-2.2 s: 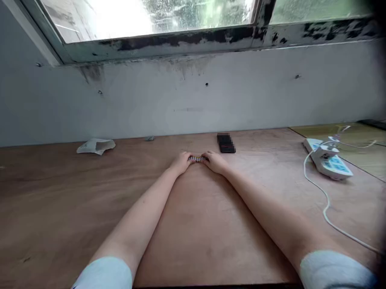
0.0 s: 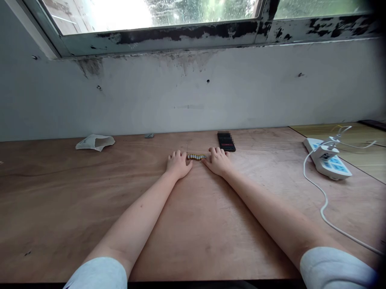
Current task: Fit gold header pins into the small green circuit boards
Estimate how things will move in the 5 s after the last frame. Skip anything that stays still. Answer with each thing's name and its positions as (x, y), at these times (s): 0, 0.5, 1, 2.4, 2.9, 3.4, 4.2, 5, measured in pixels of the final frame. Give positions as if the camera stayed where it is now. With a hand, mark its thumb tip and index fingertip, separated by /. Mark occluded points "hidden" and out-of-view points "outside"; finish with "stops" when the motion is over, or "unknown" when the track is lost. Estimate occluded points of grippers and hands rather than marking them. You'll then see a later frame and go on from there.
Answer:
left hand: (192, 161)/(186, 157) (192, 161)/(187, 157) (192, 161)/(187, 157) (195, 162)/(186, 152) (197, 165)/(187, 154) (197, 165)/(187, 154) (198, 168)/(197, 156) (198, 163)/(197, 152)
right hand: (203, 159)/(210, 151) (203, 159)/(209, 153) (203, 159)/(209, 153) (201, 163)/(207, 152) (199, 164)/(207, 152) (200, 164)/(206, 152) (199, 168)/(197, 156) (199, 163)/(198, 152)

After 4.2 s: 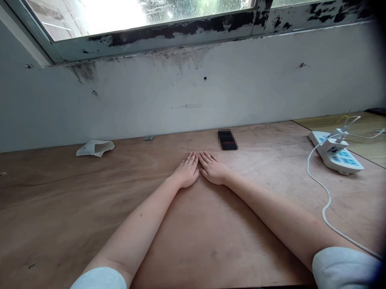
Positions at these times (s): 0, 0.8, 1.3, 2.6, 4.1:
left hand: (199, 169)/(198, 156) (200, 163)/(198, 152) (196, 162)/(193, 152) stops
right hand: (200, 169)/(198, 156) (200, 163)/(199, 152) (203, 162)/(203, 151) stops

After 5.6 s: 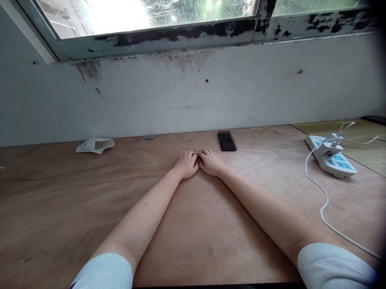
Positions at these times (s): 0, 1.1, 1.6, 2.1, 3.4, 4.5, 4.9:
small green circuit board: hidden hidden (63, 173) (63, 173) (74, 172) (180, 166) (184, 170)
left hand: (198, 162)/(198, 159) (198, 162)/(198, 159) (198, 162)/(199, 158) (194, 164)/(196, 161) (86, 173)/(79, 175) (179, 165)/(179, 152) (183, 169)/(184, 163)
right hand: (200, 160)/(200, 158) (201, 160)/(201, 158) (200, 160)/(200, 158) (202, 159)/(202, 159) (207, 156)/(205, 151) stops

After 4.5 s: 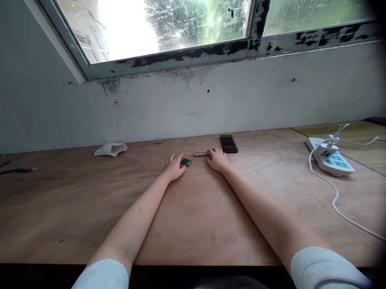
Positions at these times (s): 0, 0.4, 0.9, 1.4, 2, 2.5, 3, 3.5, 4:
small green circuit board: (186, 162) (189, 165) (191, 166) (197, 159) (198, 154) (197, 154) (197, 155) (197, 158) (196, 158)
left hand: (185, 166)/(185, 154) (188, 169)/(189, 164) (192, 169)/(192, 165) (198, 164)/(198, 161) stops
right hand: (209, 158)/(208, 153) (210, 158)/(209, 154) (209, 158)/(211, 156) (208, 157)/(207, 152) (209, 154)/(210, 153) (207, 154)/(207, 153) (204, 158)/(200, 157) (204, 160)/(201, 160) (203, 161)/(200, 162)

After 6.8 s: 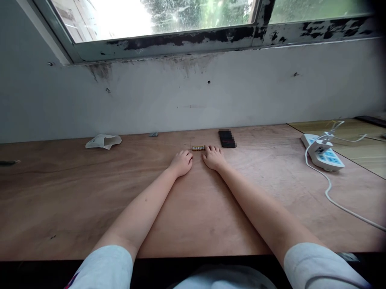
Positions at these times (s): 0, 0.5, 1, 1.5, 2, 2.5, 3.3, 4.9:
left hand: (193, 159)/(194, 159) (192, 158)/(193, 155) (194, 158)/(190, 150) stops

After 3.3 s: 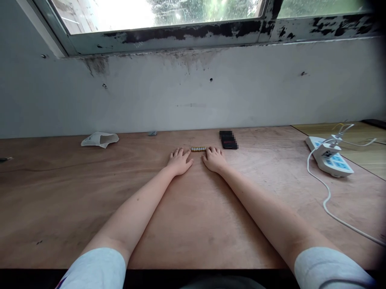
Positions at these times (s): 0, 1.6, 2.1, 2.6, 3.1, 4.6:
small green circuit board: hidden hidden (148, 156) (193, 154) (195, 156) (197, 158)
right hand: (203, 156)/(206, 151) (204, 155)/(204, 150) (209, 152)/(208, 153) (209, 153)/(209, 151) (208, 155)/(206, 153) (201, 155)/(200, 156)

